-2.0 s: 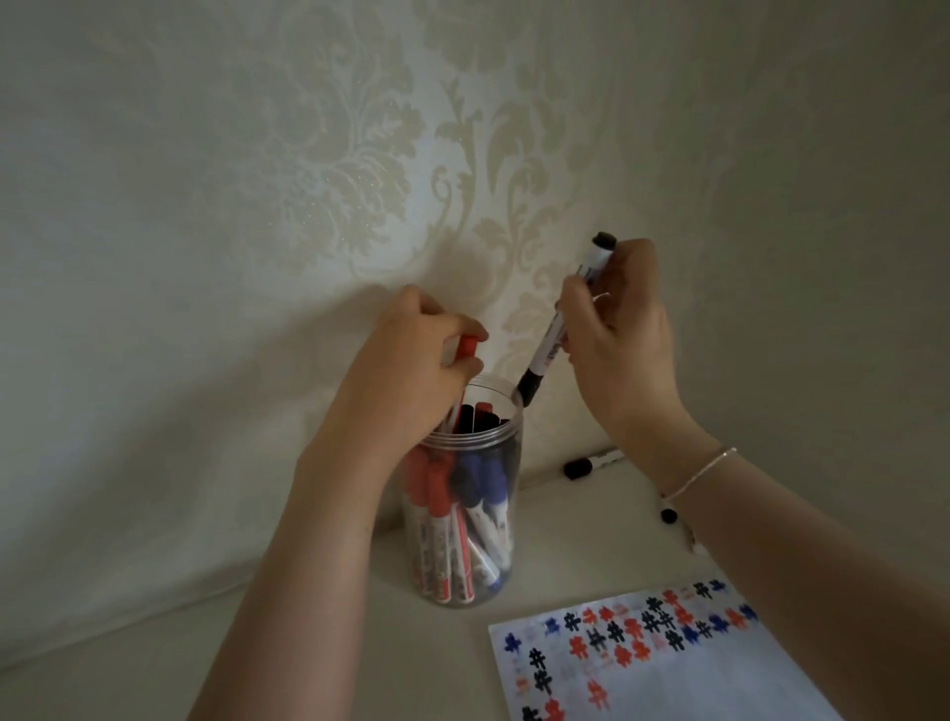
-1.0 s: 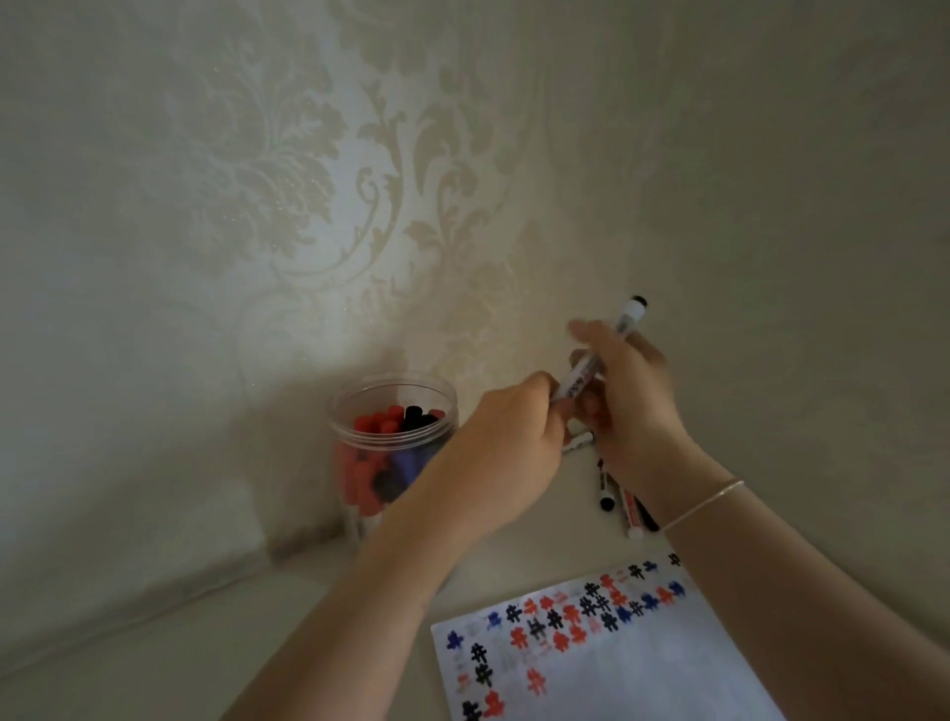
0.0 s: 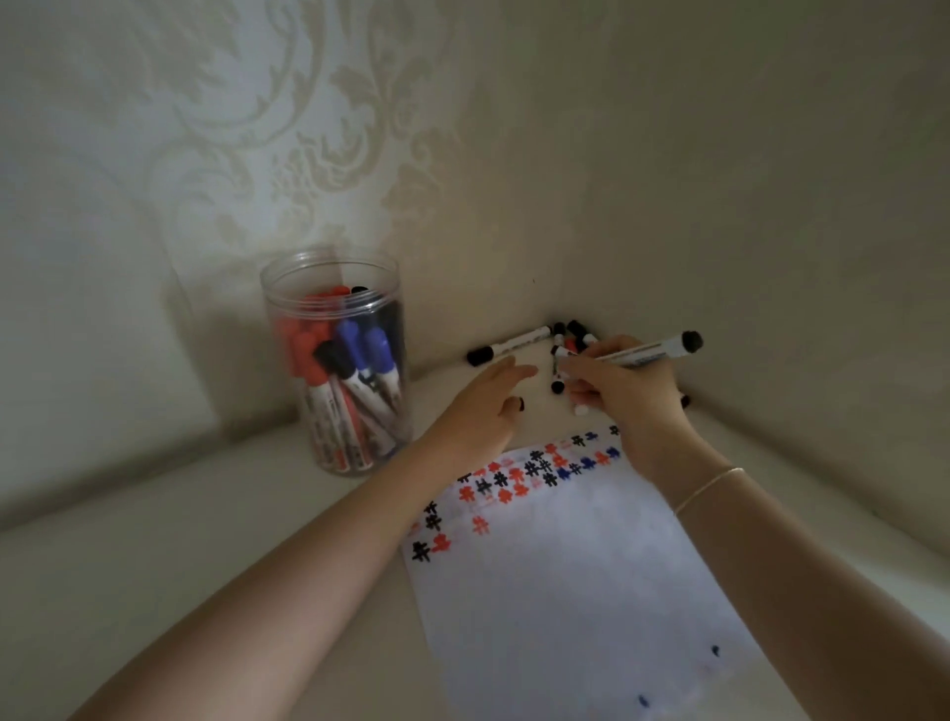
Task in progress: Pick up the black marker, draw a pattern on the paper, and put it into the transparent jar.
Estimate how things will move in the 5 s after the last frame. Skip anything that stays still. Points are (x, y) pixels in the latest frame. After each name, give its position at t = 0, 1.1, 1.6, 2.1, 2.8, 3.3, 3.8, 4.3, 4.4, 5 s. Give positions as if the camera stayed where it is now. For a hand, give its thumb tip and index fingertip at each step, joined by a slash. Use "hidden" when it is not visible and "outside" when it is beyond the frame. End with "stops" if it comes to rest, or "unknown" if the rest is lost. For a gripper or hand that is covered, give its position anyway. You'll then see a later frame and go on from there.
black-capped white marker: (631, 355) (542, 434) (546, 434) (536, 425) (614, 415) (584, 418) (539, 432) (532, 453) (539, 431) (319, 137)
left hand: (514, 396)/(539, 365) (467, 460)/(492, 455) (468, 460)/(494, 455) (470, 459)/(495, 458) (517, 448)/(521, 423) (514, 436)/(518, 425) (476, 395)/(484, 449) (485, 399)/(464, 460) (483, 397)/(474, 450) outside/(264, 32)
right hand: (562, 354)/(582, 360) (493, 463)/(516, 478) (492, 462)/(509, 475) (491, 465)/(516, 475) (573, 407)/(578, 420) (535, 387)/(549, 409) (527, 403)/(513, 442) (502, 416)/(513, 462) (520, 401)/(519, 447) (549, 389)/(534, 405)

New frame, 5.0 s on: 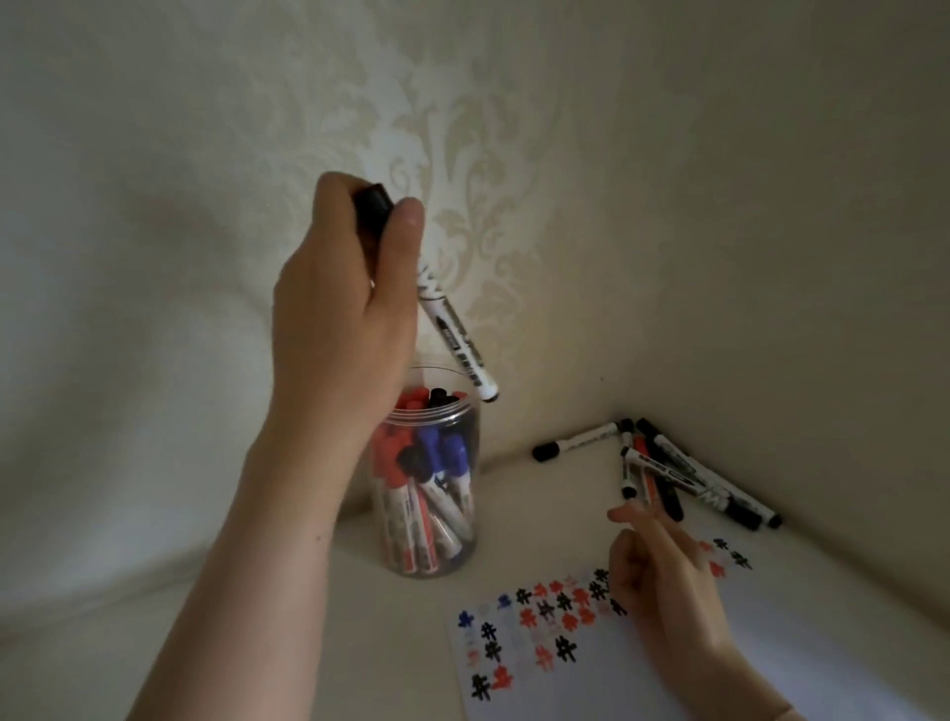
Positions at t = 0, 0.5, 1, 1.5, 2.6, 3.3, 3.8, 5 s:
black-capped white marker: (430, 294) (404, 338) (441, 416) (453, 454) hidden hidden hidden (459, 474)
black-capped white marker: (582, 439) (582, 439) (558, 446) (535, 423) (589, 331) (643, 361) (698, 438) (642, 555)
left hand: (412, 195)/(397, 220) (404, 239)/(390, 250) (456, 355)/(433, 330) (479, 370)/(434, 372) (569, 355)/(551, 359) (637, 379)/(645, 388) (581, 500)/(604, 462) (592, 690)/(583, 566)
right hand: (621, 505)/(605, 520) (614, 514)/(599, 527) (579, 446)/(558, 425) (530, 430)/(528, 410) (578, 293)/(579, 326) (588, 351)/(623, 383) (659, 412)/(679, 441) (591, 570)/(610, 586)

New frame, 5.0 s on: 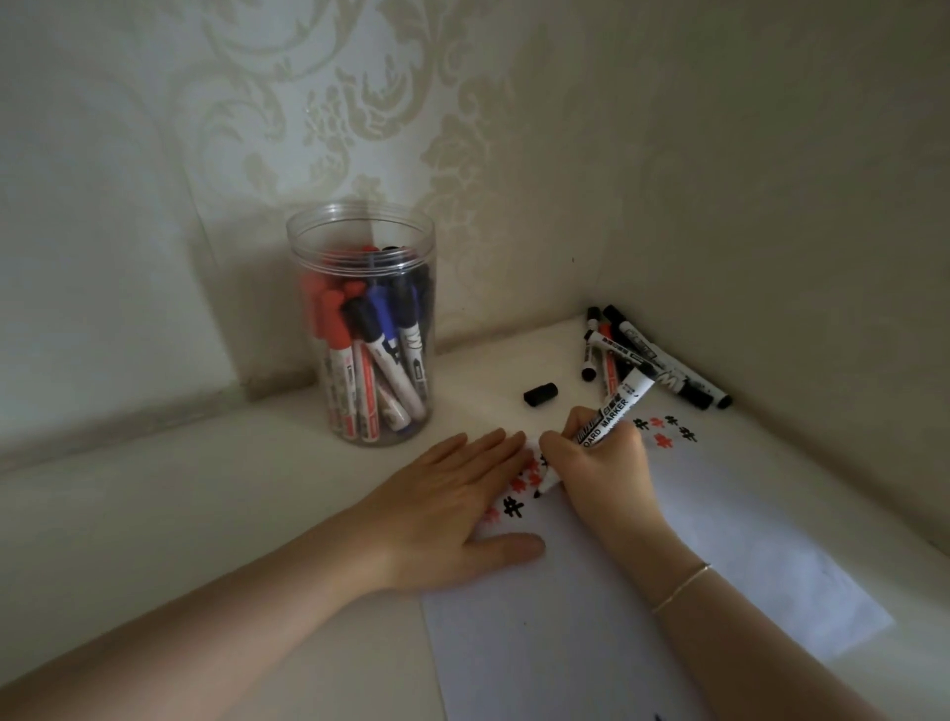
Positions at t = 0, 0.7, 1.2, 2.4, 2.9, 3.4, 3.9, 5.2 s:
black-capped white marker: (600, 427) (589, 424) (597, 425) (654, 401) (629, 403) (598, 409) (609, 326) (356, 153)
black-capped whiteboard marker: (649, 370) (649, 370) (649, 370) (649, 370) (649, 370) (649, 370) hidden (515, 219)
left hand: (539, 543)/(540, 437) (543, 556)/(535, 432) (543, 557)/(537, 434) (553, 398)/(561, 381) (562, 410)/(574, 388) (572, 384)/(561, 433) (610, 273)/(572, 268) (374, 85)/(346, 33)
right hand: (547, 441)/(565, 455) (542, 440)/(564, 460) (543, 437)/(565, 459) (654, 380)/(652, 383) (629, 383)/(631, 398) (647, 366)/(648, 411) (643, 325)/(633, 359) (516, 225)/(506, 193)

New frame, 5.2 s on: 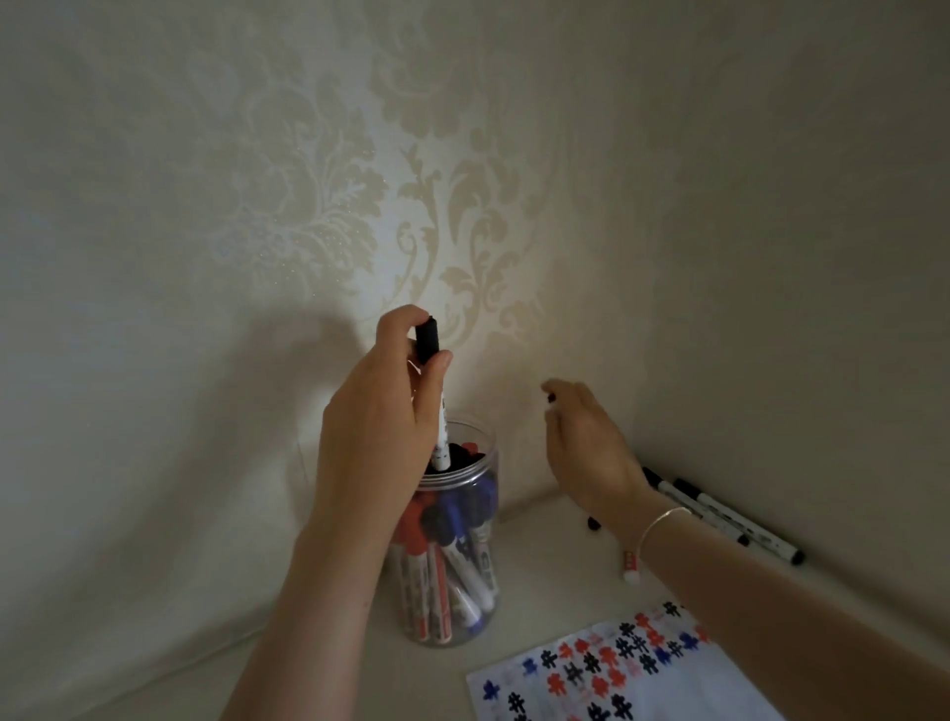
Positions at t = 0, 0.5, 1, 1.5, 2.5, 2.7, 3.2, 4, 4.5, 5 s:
black-capped whiteboard marker: (554, 398) (567, 441) (647, 420) (665, 476) (719, 560) (698, 592) (677, 593) (685, 593) (754, 570) (697, 572)
left hand: (449, 348)/(427, 316) (471, 396)/(444, 439) (633, 452)/(650, 450) (656, 498)/(674, 526) (594, 647)/(632, 613) (598, 651)/(629, 605) (606, 660)/(622, 598) (608, 658)/(624, 598) (610, 655)/(625, 612) (576, 606)/(601, 601)
right hand: (557, 408)/(544, 379) (549, 378)/(547, 347) (592, 395)/(631, 410) (607, 462)/(645, 482) (661, 558)/(678, 577) (642, 600)/(668, 624) (627, 609)/(648, 630) (631, 610)/(650, 629) (674, 540)/(704, 573) (668, 551)/(679, 572)

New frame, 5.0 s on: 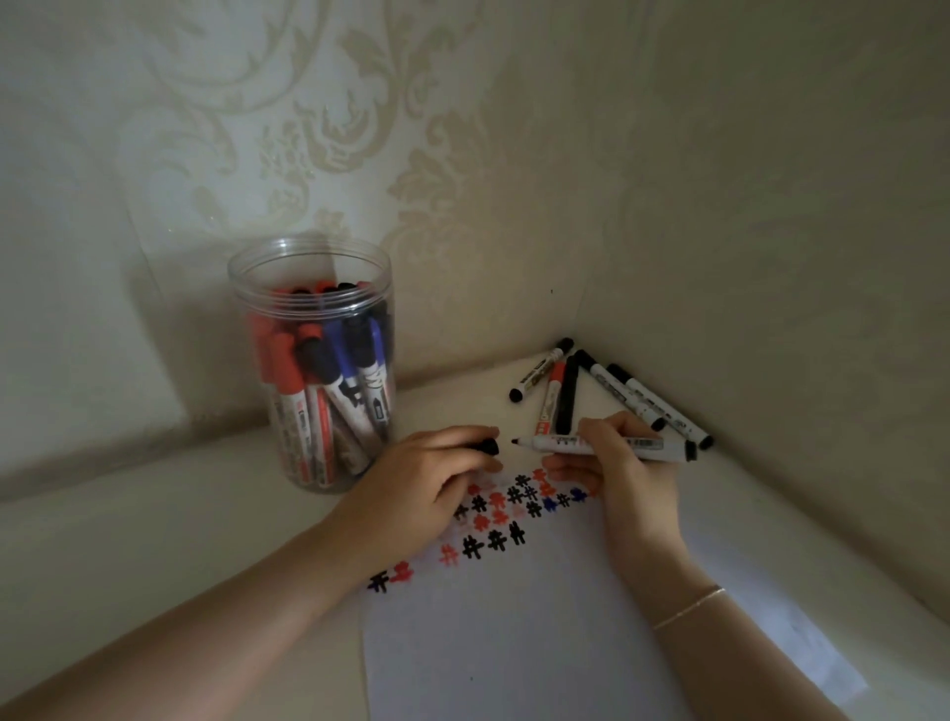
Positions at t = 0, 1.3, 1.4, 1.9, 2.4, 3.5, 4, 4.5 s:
black-capped whiteboard marker: (606, 446) (538, 448) (529, 446) (527, 435) (308, 104) (345, 320) (337, 334) (361, 350)
slim black-capped white marker: (540, 370) (540, 370) (540, 370) (540, 370) (540, 370) (484, 267) (394, 246) (433, 256)
left hand: (475, 467)/(504, 465) (498, 443)/(495, 467) (493, 424)/(478, 465) (492, 390)/(475, 436) outside (370, 241)/(380, 237) (302, 318)/(309, 317) (328, 354)/(350, 325)
right hand: (580, 423)/(584, 442) (566, 408)/(573, 441) (555, 405)/(571, 456) (558, 403)/(574, 471) (492, 301)/(484, 272) (473, 197)/(477, 188) (309, 283)/(349, 282) (345, 282)/(359, 286)

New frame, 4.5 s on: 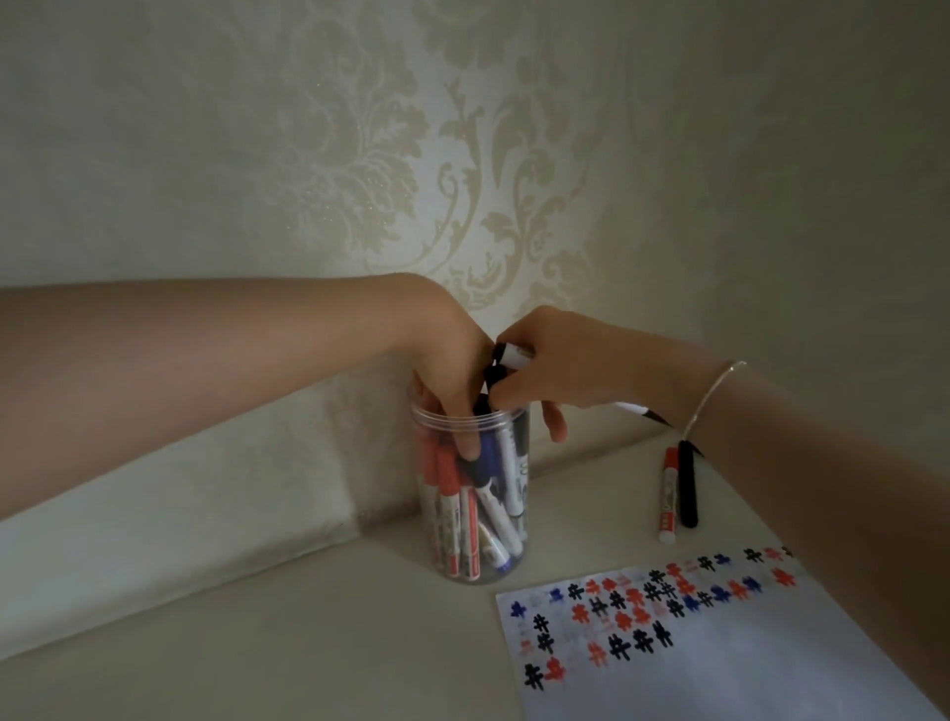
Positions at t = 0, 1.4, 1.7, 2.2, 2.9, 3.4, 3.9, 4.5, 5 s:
slim black-capped white marker: (579, 387) (569, 396) (564, 405) (570, 430) (577, 432) (653, 370) (671, 458) (709, 474) (767, 470)
left hand: (481, 459)/(488, 429) (450, 430)/(440, 438) (447, 427)/(438, 433) (457, 426)/(471, 421) (499, 389)/(500, 428) (637, 373)/(637, 337) (651, 488)/(653, 510) (652, 508)/(661, 492) (625, 530)/(640, 474)
right hand: (494, 400)/(503, 401) (508, 384)/(506, 404) (507, 377)/(511, 396) (514, 378)/(515, 395) (524, 381)/(508, 396) (641, 338)/(628, 375) (623, 447)/(639, 472) (668, 451)/(670, 477) (729, 444)/(718, 457)

